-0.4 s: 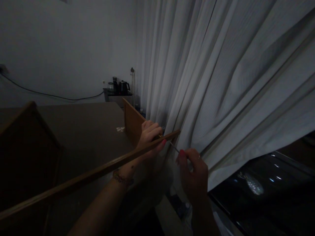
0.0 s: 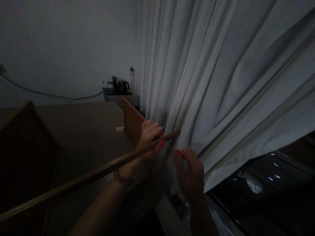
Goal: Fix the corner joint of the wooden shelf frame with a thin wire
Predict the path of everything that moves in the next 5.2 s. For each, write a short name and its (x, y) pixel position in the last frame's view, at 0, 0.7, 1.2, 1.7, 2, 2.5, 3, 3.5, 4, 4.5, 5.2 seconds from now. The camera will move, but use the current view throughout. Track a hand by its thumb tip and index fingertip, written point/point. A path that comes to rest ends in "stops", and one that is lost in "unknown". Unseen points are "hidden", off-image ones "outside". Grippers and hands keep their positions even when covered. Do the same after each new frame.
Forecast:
right hand: (177, 152)/(176, 164) (175, 152)/(171, 154) (176, 148)/(170, 168) (177, 147)/(175, 149) (179, 152)/(170, 151) (174, 161)/(171, 158) (177, 153)/(171, 155) (179, 149)/(180, 144) (184, 149)/(176, 149) (176, 152)/(174, 154) (176, 150)/(171, 164)

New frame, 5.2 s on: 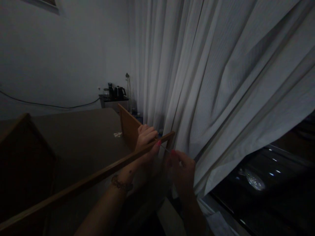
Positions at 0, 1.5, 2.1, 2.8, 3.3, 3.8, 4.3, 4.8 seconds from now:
right hand: (171, 151)/(167, 165) (173, 153)/(166, 157) (171, 161)/(166, 155) (167, 159)/(167, 157) (169, 155)/(166, 156) (172, 152)/(167, 156) (172, 153)/(173, 150) (170, 156)/(166, 157)

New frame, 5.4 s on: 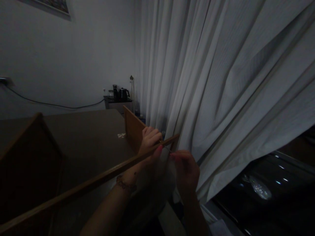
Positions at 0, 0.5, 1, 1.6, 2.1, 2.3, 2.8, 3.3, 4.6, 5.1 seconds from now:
thin metal hex key: (168, 149) (167, 149) (169, 150) (170, 151) (170, 150) (170, 151) (170, 150) (168, 149) (170, 151) (175, 152)
right hand: (175, 156)/(172, 158) (173, 156)/(171, 160) (177, 153)/(174, 151) (177, 154)/(177, 149) (176, 153)/(179, 158) (176, 153)/(180, 163) (175, 152)/(176, 150) (177, 156)/(169, 156) (175, 156)/(174, 163) (181, 158)/(179, 166)

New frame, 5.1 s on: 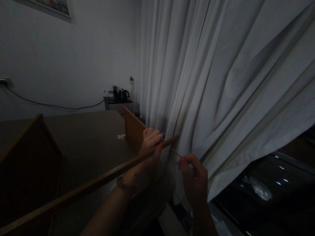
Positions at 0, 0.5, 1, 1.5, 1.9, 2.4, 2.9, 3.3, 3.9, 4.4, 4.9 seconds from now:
thin metal hex key: (176, 153) (175, 155) (173, 156) (172, 155) (173, 154) (172, 154) (171, 153) (170, 153) (167, 150) (167, 151) (170, 152)
left hand: (164, 142)/(160, 148) (166, 143)/(160, 149) (166, 146)/(164, 145) (168, 150)/(163, 141) (165, 146)/(164, 145) (165, 142)/(161, 148) stops
right hand: (182, 159)/(180, 167) (180, 159)/(178, 168) (180, 160)/(177, 169) (178, 159)/(173, 165) (178, 158)/(174, 164) (178, 159)/(176, 164) (175, 159)/(173, 166) (174, 158)/(176, 152) (173, 163)/(170, 157) (170, 163)/(171, 160) (173, 158)/(171, 161)

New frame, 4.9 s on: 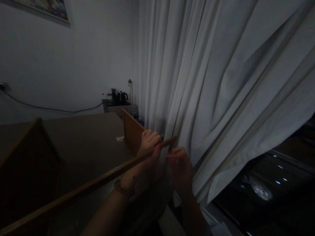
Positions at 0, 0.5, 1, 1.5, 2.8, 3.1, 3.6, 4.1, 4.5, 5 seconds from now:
right hand: (171, 158)/(168, 161) (172, 156)/(176, 158) (170, 154)/(174, 165) (176, 150)/(172, 162) (174, 157)/(174, 156) (173, 156)/(174, 164) (171, 154)/(168, 163) (176, 158)/(164, 158) (172, 162)/(166, 158) (170, 157)/(167, 159)

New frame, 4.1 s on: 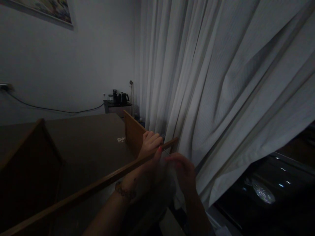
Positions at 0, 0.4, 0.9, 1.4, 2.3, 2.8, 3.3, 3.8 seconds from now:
right hand: (178, 161)/(166, 160) (174, 165)/(167, 160) (172, 160)/(168, 162) (175, 157)/(175, 153) (176, 159)/(173, 158) (175, 158)/(179, 161) (175, 156)/(176, 162) (173, 161)/(171, 162)

